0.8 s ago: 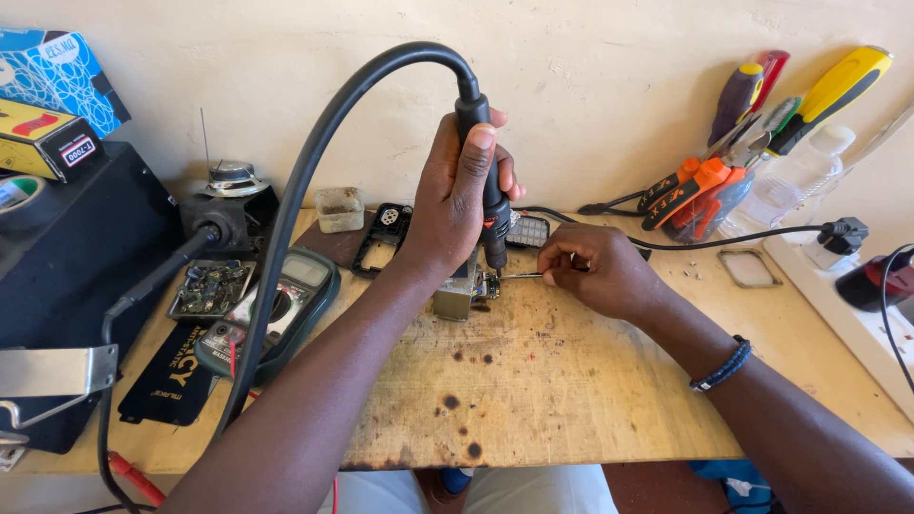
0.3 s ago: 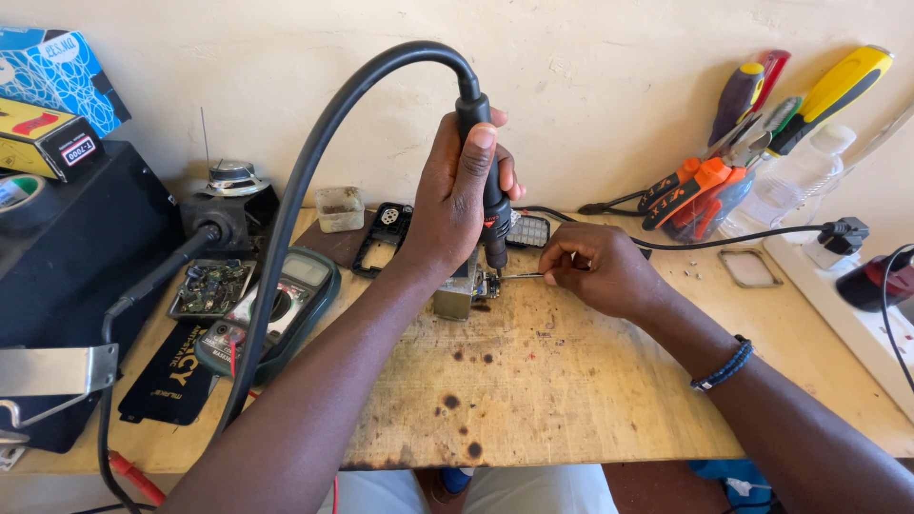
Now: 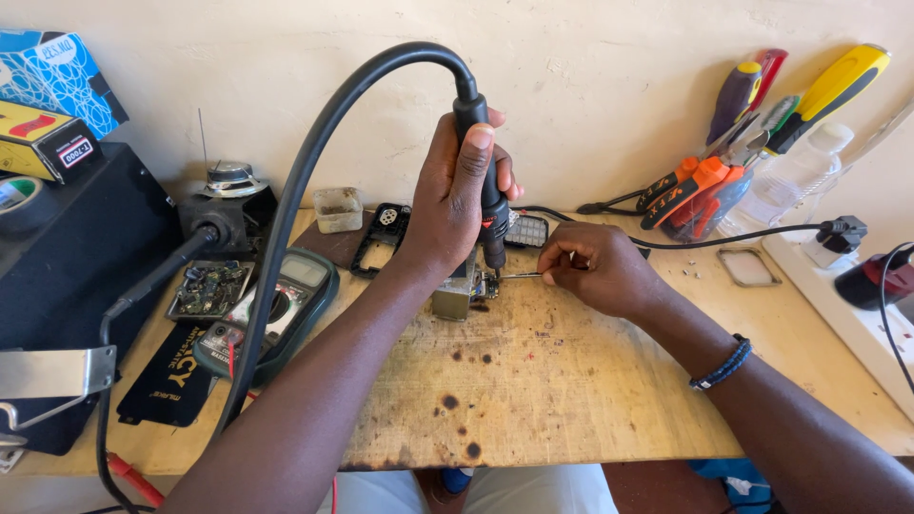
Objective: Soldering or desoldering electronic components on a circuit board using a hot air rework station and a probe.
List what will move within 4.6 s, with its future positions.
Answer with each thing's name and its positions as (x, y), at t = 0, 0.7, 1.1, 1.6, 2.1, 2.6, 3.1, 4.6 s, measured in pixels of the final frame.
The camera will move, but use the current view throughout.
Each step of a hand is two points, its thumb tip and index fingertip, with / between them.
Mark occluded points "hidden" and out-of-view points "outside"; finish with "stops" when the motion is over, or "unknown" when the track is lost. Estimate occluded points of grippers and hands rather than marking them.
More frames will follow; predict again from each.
black hot air gun with hose: (487, 193) (489, 193) (488, 192) (485, 187) (485, 187) (513, 184) (504, 152) outside
metal tweezers: (534, 274) (536, 273) (539, 271) (563, 268) (583, 255) (591, 159) (525, 184) outside
tiny electronic component: hidden hidden (504, 275) (526, 274) (529, 286) (529, 286) (529, 286) hidden
left hand: (478, 136)/(506, 123) (478, 136)/(507, 122) (480, 134)/(508, 120) (470, 128)/(502, 116) (457, 122)/(499, 125) (497, 143)/(515, 140) (482, 146)/(503, 112) (540, 187)/(557, 170)
right hand: (541, 272)/(541, 268) (542, 275)/(542, 269) (548, 273)/(547, 265) (575, 265)/(574, 258) (585, 256)/(582, 257) (521, 215)/(525, 151) (523, 168)/(489, 124) outside

